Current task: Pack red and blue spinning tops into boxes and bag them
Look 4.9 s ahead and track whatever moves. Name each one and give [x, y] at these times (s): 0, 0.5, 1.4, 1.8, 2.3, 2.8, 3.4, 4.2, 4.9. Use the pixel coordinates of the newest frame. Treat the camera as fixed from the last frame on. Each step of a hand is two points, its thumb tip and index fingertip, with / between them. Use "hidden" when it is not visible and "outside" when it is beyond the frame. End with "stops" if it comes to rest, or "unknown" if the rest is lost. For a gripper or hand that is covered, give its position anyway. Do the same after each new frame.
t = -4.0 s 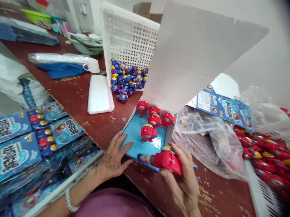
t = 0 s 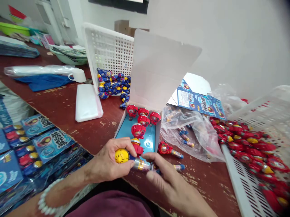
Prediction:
blue spinning top launcher: [122, 157] [121, 147] [165, 125] [160, 127] [156, 127] stops
blue spinning top launcher: hidden hidden hidden hidden hidden hidden [103, 112] [102, 138] [95, 156]
small candy tube handle: [145, 165] [145, 151] [157, 126] [154, 130] hidden hidden hidden hidden hidden
small candy tube handle: hidden hidden hidden hidden hidden hidden [185, 141] [131, 143] [130, 156]
left hand: [133, 162]/[135, 159] [136, 150]/[135, 146] [141, 136]/[142, 121] [142, 129]/[144, 123] [131, 120]/[132, 114] [132, 105]/[131, 102] [106, 103]/[107, 107] [107, 135]/[105, 124] [108, 153]/[105, 139]
right hand: [148, 174]/[143, 162] [139, 171]/[144, 147] [166, 127]/[169, 116] [159, 128]/[160, 117] [156, 127]/[153, 118] [189, 132]/[187, 129] [186, 142]/[184, 139] [133, 144]/[136, 138] [126, 155]/[127, 164]

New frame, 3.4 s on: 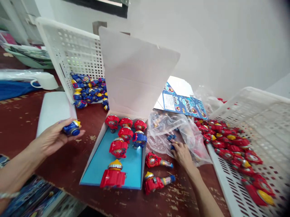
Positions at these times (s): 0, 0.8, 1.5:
blue spinning top launcher: [72, 128] [52, 180] outside
small candy tube handle: [173, 146] [99, 177] [95, 200]
left hand: [75, 118]/[78, 122] [58, 176]/[63, 153] [51, 214]/[34, 199]
right hand: [173, 148]/[172, 144] [102, 179]/[107, 169] [87, 206]/[93, 211]

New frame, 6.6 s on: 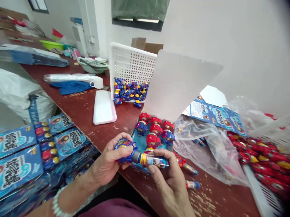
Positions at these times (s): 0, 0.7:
blue spinning top launcher: [125, 151] [124, 162]
small candy tube handle: [154, 161] [146, 174]
left hand: [133, 145]/[130, 141] [133, 160]/[132, 154]
right hand: [152, 164]/[153, 154] [149, 173]/[143, 172]

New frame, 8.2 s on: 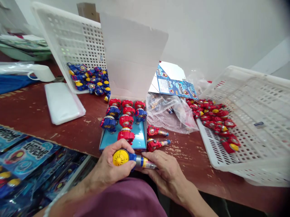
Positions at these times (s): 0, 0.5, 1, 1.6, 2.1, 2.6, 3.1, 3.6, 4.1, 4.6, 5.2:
blue spinning top launcher: [124, 159] [123, 167] [126, 166] [162, 137] [164, 146] [150, 129] [143, 124] stops
blue spinning top launcher: hidden hidden hidden hidden hidden hidden hidden [107, 93] [103, 98] [75, 129] [82, 155]
small candy tube handle: [149, 163] [147, 168] [145, 172] [143, 144] [149, 151] [141, 122] hidden hidden hidden hidden hidden
small candy tube handle: hidden hidden hidden hidden hidden hidden hidden [170, 112] [168, 116] [132, 130] [118, 152]
left hand: [135, 161]/[131, 155] [134, 166]/[132, 163] [135, 173]/[131, 144] [140, 164]/[135, 141] [141, 153]/[148, 143] [129, 134]/[129, 121] [127, 135]/[130, 122] [100, 96]/[100, 92] [104, 95]/[102, 95] [74, 120]/[74, 120] [91, 152]/[85, 149]
right hand: [145, 171]/[142, 156] [143, 176]/[140, 164] [132, 193]/[138, 149] [153, 140]/[170, 126] [162, 145]/[162, 135] [149, 132]/[144, 121] [140, 130]/[137, 115] [167, 111]/[168, 111] [168, 115]/[168, 115] [130, 138]/[127, 128] [119, 159]/[114, 149]

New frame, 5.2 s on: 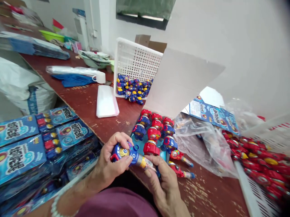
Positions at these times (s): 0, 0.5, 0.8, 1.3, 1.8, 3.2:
blue spinning top launcher: [123, 154] [123, 157] [125, 164] [124, 156] [125, 155] [130, 142]
small candy tube handle: [149, 165] [142, 169] [141, 178] [138, 172] [134, 172] [137, 153]
left hand: [132, 155]/[126, 149] [130, 159]/[127, 155] [131, 167]/[129, 162] [130, 160]/[128, 155] [128, 163]/[129, 151] [137, 148]/[141, 142]
right hand: [148, 171]/[145, 160] [141, 174]/[137, 165] [145, 170]/[135, 185] [142, 170]/[134, 173] [130, 177]/[128, 173] [138, 196]/[135, 185]

